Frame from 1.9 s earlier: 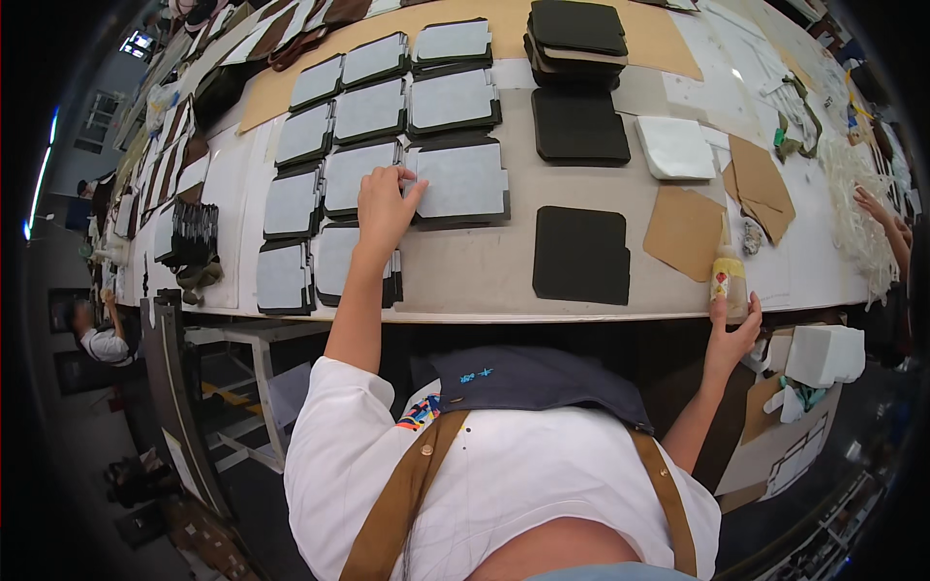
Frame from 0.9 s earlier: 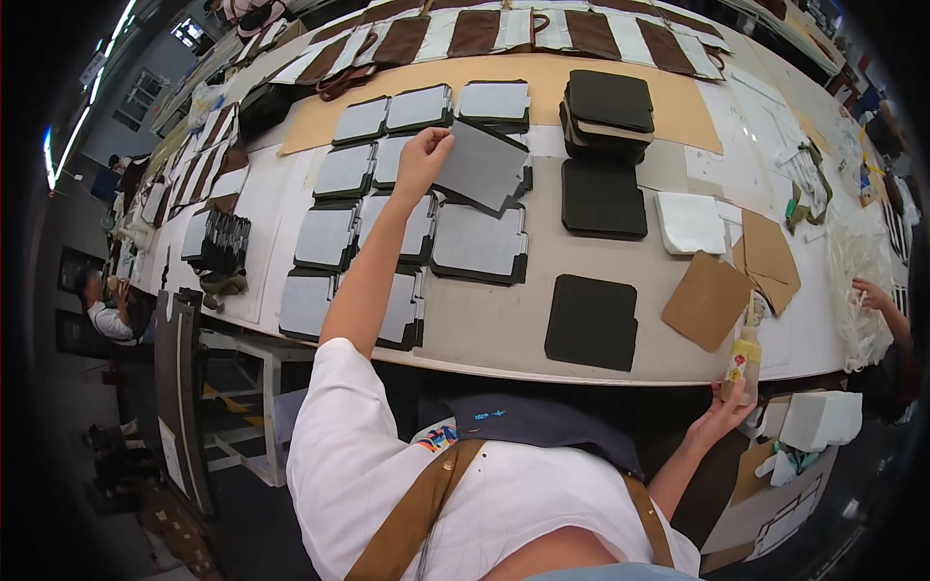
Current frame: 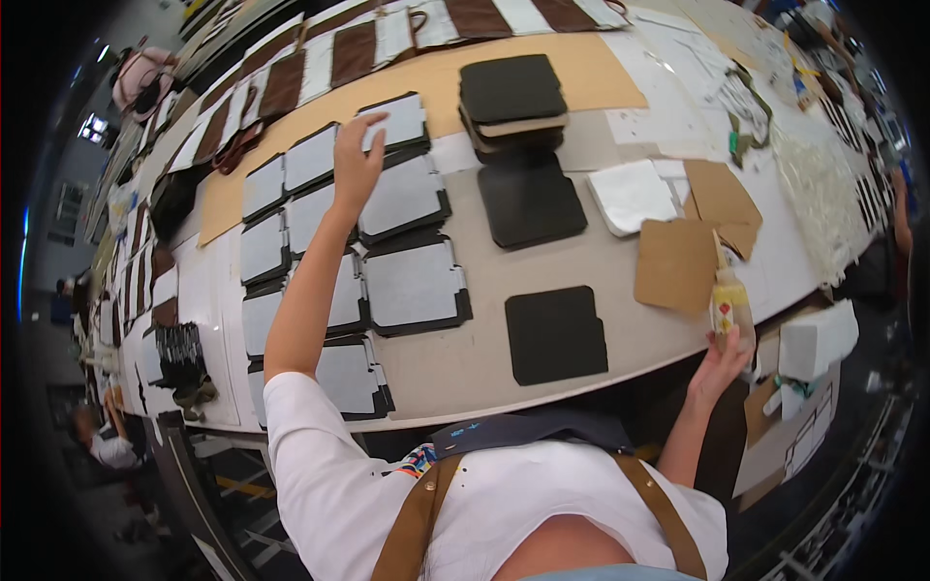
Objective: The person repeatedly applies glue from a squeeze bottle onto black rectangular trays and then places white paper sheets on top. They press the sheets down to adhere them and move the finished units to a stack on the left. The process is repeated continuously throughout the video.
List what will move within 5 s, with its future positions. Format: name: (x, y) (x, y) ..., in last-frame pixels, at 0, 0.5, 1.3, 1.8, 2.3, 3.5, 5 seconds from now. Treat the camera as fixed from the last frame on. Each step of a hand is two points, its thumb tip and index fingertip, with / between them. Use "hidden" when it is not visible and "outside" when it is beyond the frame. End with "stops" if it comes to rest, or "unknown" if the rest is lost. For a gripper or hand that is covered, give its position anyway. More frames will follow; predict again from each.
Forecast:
glue squeeze bottle with yellow label: (729, 308) (787, 334) (676, 323) (656, 327) (655, 330) (590, 341) (585, 333)
left hand: (384, 136)/(385, 123) (630, 317)/(640, 288) (508, 323)/(514, 314) (484, 342)/(480, 339) unknown
right hand: (735, 330)/(745, 323) (787, 350)/(794, 353) (686, 338)/(710, 314) (657, 341)/(692, 319) (653, 343)/(691, 321) (579, 359)/(628, 322) (602, 345)/(605, 282)

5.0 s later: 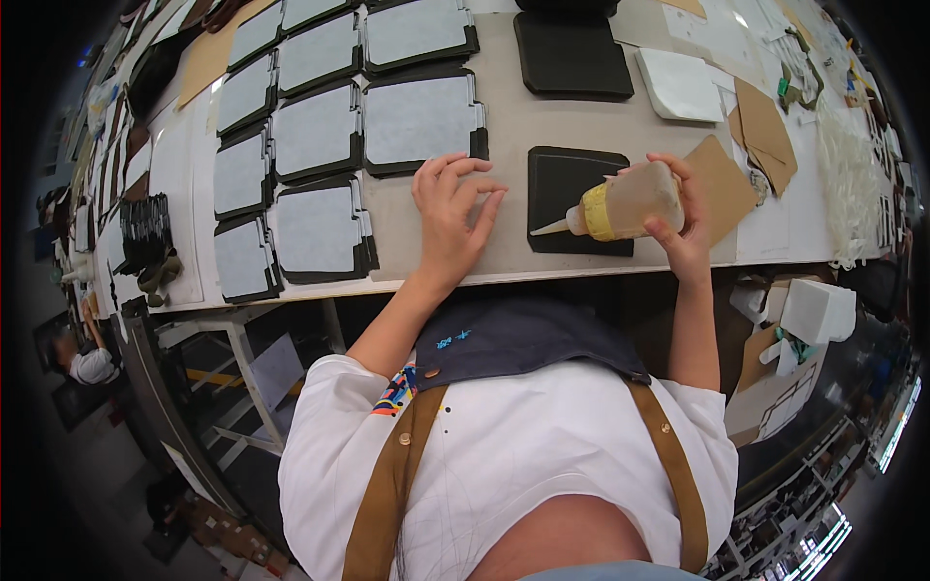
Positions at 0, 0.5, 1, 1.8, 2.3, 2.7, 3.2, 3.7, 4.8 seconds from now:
glue squeeze bottle with yellow label: (622, 205) (720, 177) (712, 173) (718, 204) (718, 223) (711, 222) (716, 271) (683, 310) (713, 277)
right hand: (641, 221)/(652, 155) (759, 193)/(751, 164) (733, 182)/(739, 153) (733, 215)/(745, 175) (731, 236)/(741, 192) (728, 238)/(734, 188) (736, 291)/(743, 246) (677, 336)/(723, 306) (736, 316)/(733, 276)

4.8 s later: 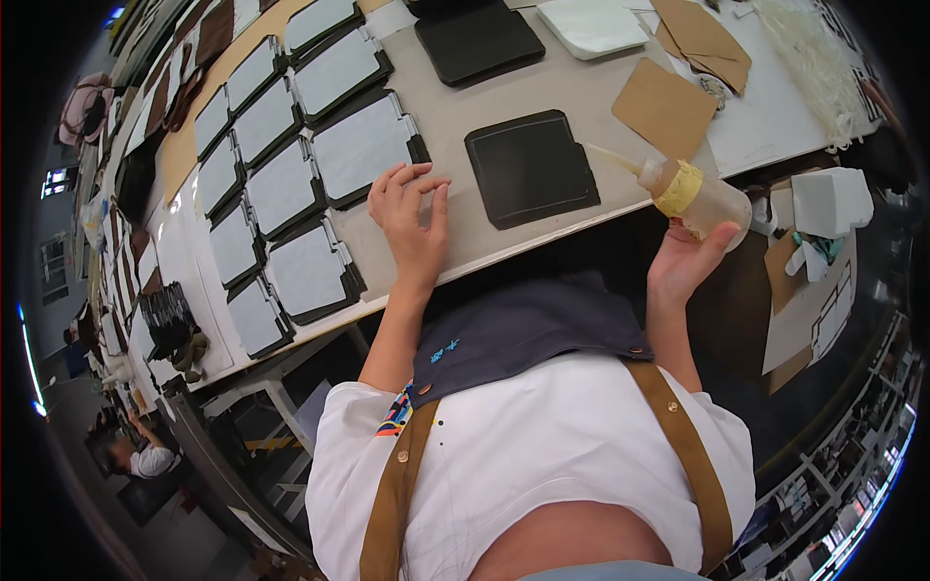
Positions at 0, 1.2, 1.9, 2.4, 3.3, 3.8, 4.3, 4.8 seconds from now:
glue squeeze bottle with yellow label: (695, 199) (733, 179) (721, 144) stops
white paper sheet: (591, 23) (591, 23) (591, 23) (585, 20) (535, 131) (548, 173) (531, 166) (530, 167)
left hand: (443, 190)/(443, 184) (441, 191)/(442, 184) (483, 158)/(481, 133) (587, 81)/(586, 43) (502, 105)/(527, 106) (515, 197)/(474, 140) (506, 195)/(488, 158) (509, 195)/(489, 161)
right hand: (732, 231)/(719, 192) (767, 205)/(746, 174) (594, 62)/(597, 43) (599, 22)/(610, 34) (588, 136)/(615, 95) (584, 166)/(590, 163) (567, 154)/(577, 149) (568, 154)/(577, 147)

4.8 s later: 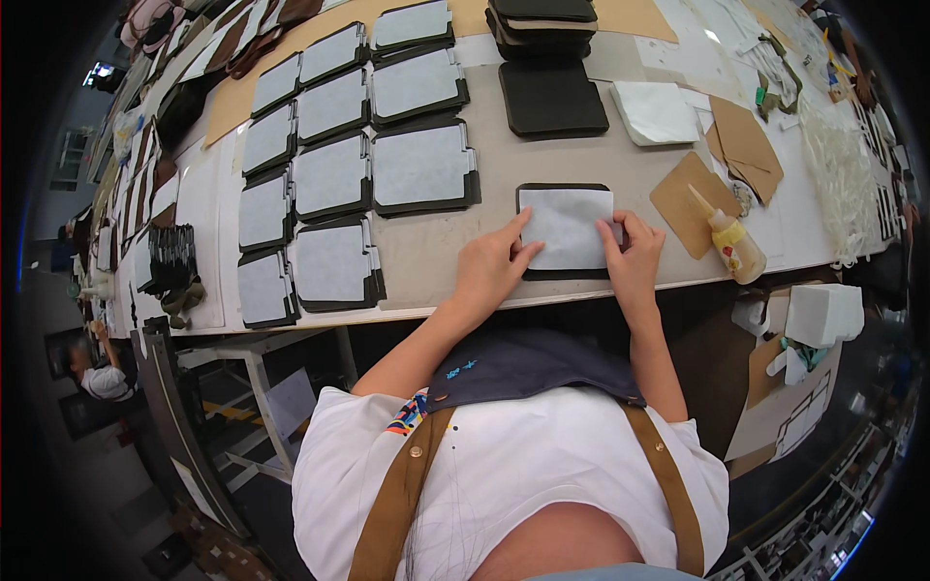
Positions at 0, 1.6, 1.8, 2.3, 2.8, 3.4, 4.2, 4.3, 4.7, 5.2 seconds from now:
left hand: (538, 249)/(528, 213) (526, 241)/(521, 210) (522, 236)/(523, 211) (528, 253)/(527, 215) (512, 239)/(517, 205) (591, 217)/(579, 212) (586, 223)/(574, 221) (578, 222)/(567, 219) (542, 231)/(536, 231) (574, 250)/(581, 220)
right hand: (600, 225)/(610, 221) (604, 226)/(601, 207) (602, 228)/(602, 209) (601, 230)/(602, 211) (602, 232)/(604, 211) (602, 233)/(643, 187) (609, 206)/(612, 204) (607, 206)/(611, 204) (618, 203)/(620, 196) (603, 207)/(615, 181)

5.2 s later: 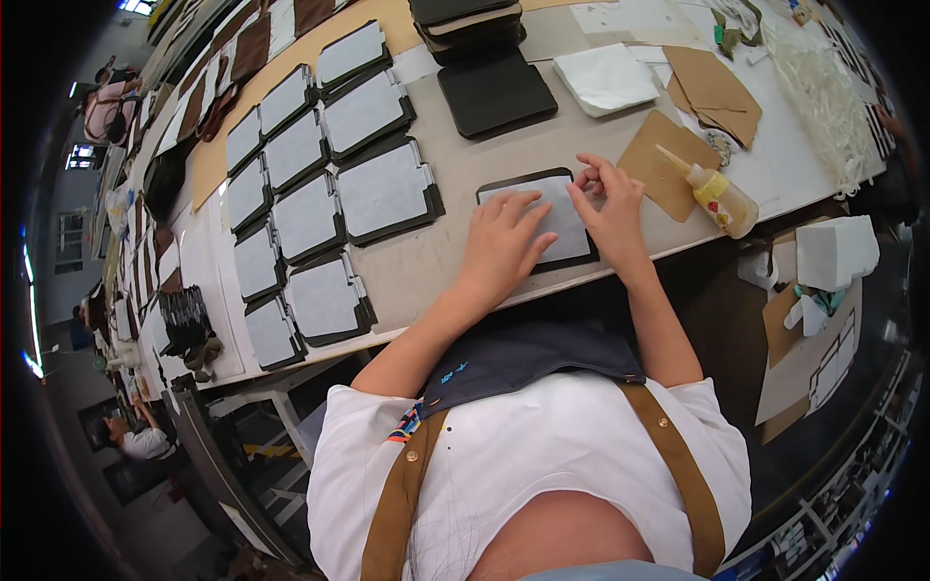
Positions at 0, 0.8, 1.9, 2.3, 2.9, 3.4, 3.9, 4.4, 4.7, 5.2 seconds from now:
black rectangular tray: (536, 222) (536, 222) (536, 222) (542, 220) (541, 217) (541, 217) (541, 217) (540, 216) (529, 243) (306, 144)
white paper sheet: (539, 222) (543, 223) (541, 224) (544, 220) (540, 216) (540, 216) (540, 216) (540, 213) (528, 243) (305, 143)
left hand: (549, 239)/(549, 207) (555, 187)/(553, 176) (546, 212)/(559, 189) (526, 222)/(531, 189) (609, 268)/(592, 188) (574, 294)/(556, 213) (512, 279)/(491, 224) (496, 264)/(501, 250) (498, 224)/(510, 236) (278, 146)/(284, 151)
right hand: (571, 189)/(578, 160) (574, 186)/(581, 182) (580, 191)/(575, 173) (584, 201)/(578, 175) (630, 217)/(634, 190) (585, 264)/(601, 216) (576, 269)/(581, 244) (578, 249)/(581, 250) (570, 283)/(568, 279) (597, 218)/(598, 201)

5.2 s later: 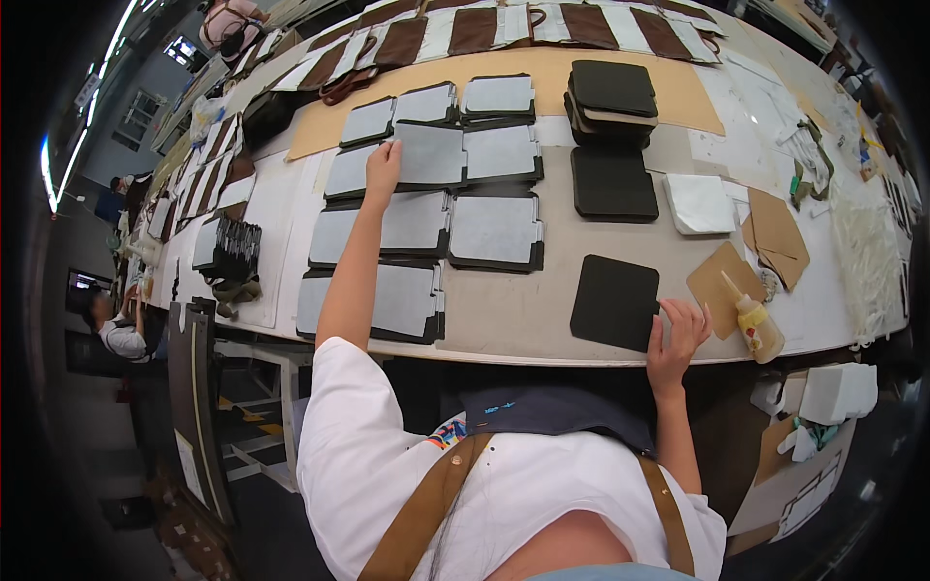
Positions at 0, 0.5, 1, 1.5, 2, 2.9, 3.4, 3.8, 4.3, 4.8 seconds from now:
glue squeeze bottle with yellow label: (757, 327) (757, 327) (755, 330) (802, 356) (749, 325) (707, 323) (706, 324) (698, 324) (669, 317) (643, 298)
left hand: (400, 144)/(401, 151) (382, 149)/(377, 142) (577, 229)/(572, 223) (680, 326)/(690, 294) (603, 273)/(606, 257) (580, 304)/(586, 272) (574, 297)/(584, 281) (564, 287)/(575, 283) (561, 283)/(570, 278) (555, 280)/(566, 273)
right hand: (658, 317)/(664, 302) (682, 322)/(696, 305) (761, 339)/(768, 339) (805, 376)/(802, 368) (775, 342)/(779, 325) (704, 328)/(742, 318) (702, 329)/(741, 319) (691, 329)/(733, 317) (655, 325)/(702, 305) (634, 312)/(680, 275)

